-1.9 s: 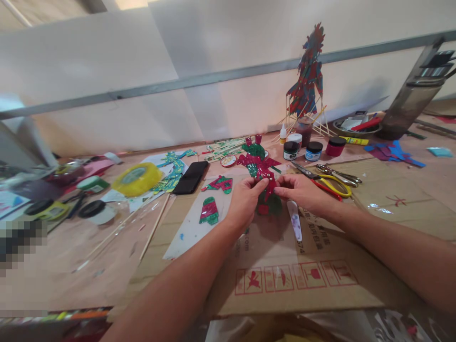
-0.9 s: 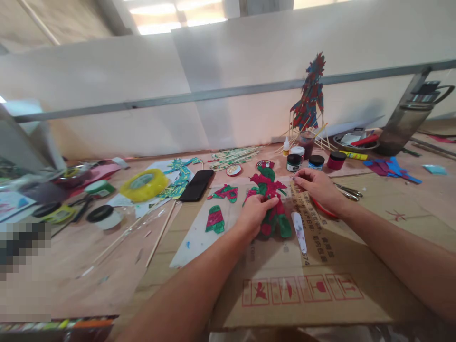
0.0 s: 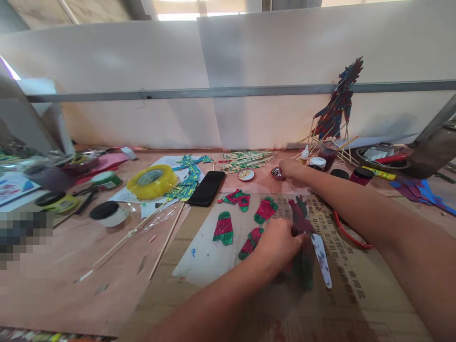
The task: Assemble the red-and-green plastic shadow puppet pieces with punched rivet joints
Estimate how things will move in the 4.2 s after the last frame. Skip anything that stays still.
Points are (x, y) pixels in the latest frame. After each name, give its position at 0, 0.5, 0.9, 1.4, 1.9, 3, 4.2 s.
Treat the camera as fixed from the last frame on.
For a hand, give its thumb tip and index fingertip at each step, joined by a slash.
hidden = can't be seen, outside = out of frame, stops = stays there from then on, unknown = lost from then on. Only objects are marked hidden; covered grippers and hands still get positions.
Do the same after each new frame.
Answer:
red-and-green plastic shadow puppet: (301, 234) (306, 241) (310, 246) (323, 255) (327, 253) (327, 253) (313, 242)
white-handled pointed craft tool: (321, 259) (321, 259) (321, 259) (321, 259) (331, 263) (348, 316) hidden
small metal rivet fastener: hidden hidden (298, 179) (327, 208) (325, 215) (339, 206) (321, 225)
left hand: (306, 238)/(301, 248) (303, 235)/(296, 250) (301, 233)/(294, 249) (324, 265)/(324, 258) (339, 313)/(349, 315) outside (326, 235)/(313, 229)

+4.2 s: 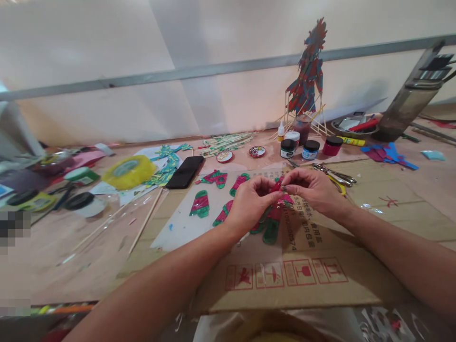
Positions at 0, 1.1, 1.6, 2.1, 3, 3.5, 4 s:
red-and-green plastic shadow puppet: (276, 203) (275, 205) (277, 210) (280, 202) (282, 191) stops
left hand: (286, 194)/(276, 191) (263, 218)/(265, 213) (272, 223)/(267, 218) (277, 210)/(281, 196) (281, 206)/(277, 192) (282, 210)/(281, 196) (283, 204)/(279, 189)
right hand: (281, 190)/(283, 189) (284, 197)/(286, 193) (284, 204)/(284, 202) (288, 193)/(289, 192) (287, 190)/(286, 195) (287, 191)/(285, 196) (284, 188)/(285, 191)

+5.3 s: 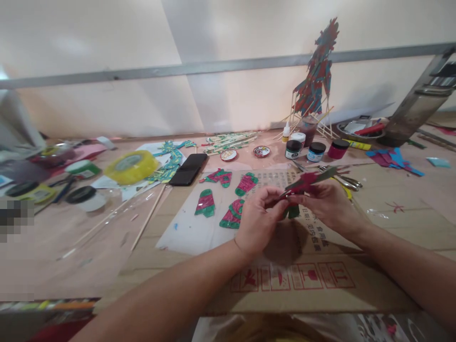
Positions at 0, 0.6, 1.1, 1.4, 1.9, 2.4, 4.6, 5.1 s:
red-and-green plastic shadow puppet: (299, 188) (335, 229) (338, 228) (339, 223) (339, 221) (337, 223) (337, 219) (335, 225)
left hand: (291, 202)/(285, 198) (285, 210)/(292, 208) (290, 210)/(292, 207) (293, 212)/(291, 208) (293, 211)/(290, 207) (289, 210)/(293, 211) (295, 214)/(294, 211) (295, 218)/(291, 213)
right hand: (288, 196)/(289, 197) (307, 210)/(301, 209) (301, 210)/(302, 211) (303, 208)/(303, 213) (304, 204)/(302, 211) (302, 209)/(299, 211) unknown

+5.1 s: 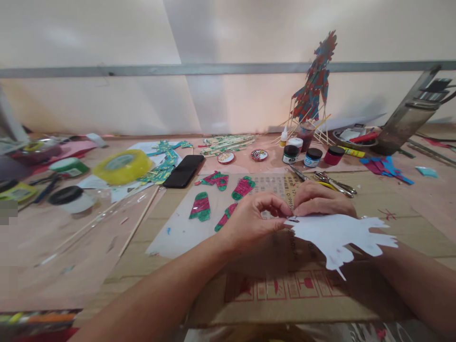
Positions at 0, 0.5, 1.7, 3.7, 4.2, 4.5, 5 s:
red-and-green plastic shadow puppet: (333, 233) (331, 229) (326, 226) (324, 217) (325, 217) (328, 218) (325, 216)
left hand: (293, 225)/(289, 220) (292, 226)/(287, 219) (289, 219)/(285, 219) (284, 211)/(285, 217) (284, 212)/(285, 217) (284, 212)/(286, 219) (287, 215)/(287, 221)

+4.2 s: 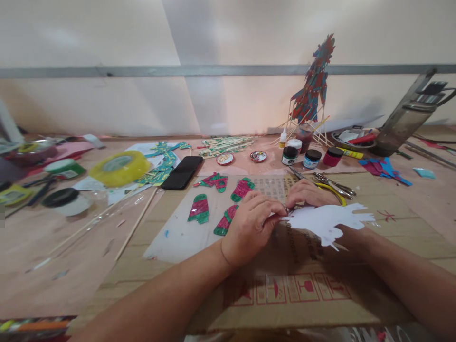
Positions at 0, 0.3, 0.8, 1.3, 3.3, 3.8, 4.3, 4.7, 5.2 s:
red-and-green plastic shadow puppet: (325, 219) (328, 220) (325, 218) (317, 210) (334, 233) (336, 238) (331, 223) (294, 189) (289, 191)
left hand: (284, 214)/(285, 220) (284, 214)/(286, 221) (287, 217)/(287, 224) (285, 218)/(285, 217) (287, 217)/(290, 218) (287, 217)/(289, 222) (286, 218)/(286, 219) (282, 205)/(279, 207) (286, 205)/(281, 207)

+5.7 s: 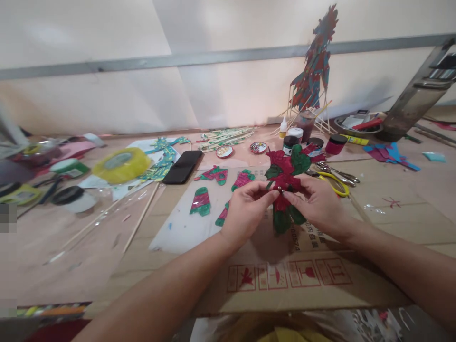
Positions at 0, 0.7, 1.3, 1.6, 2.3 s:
left hand: (284, 193)/(278, 194) (279, 187)/(272, 190) (279, 202)/(277, 199) (285, 205)/(285, 196) (287, 198)/(279, 201)
right hand: (282, 194)/(275, 188) (282, 196)/(280, 197) (285, 194)/(283, 194) (287, 182)/(280, 186) (288, 183)/(283, 179)

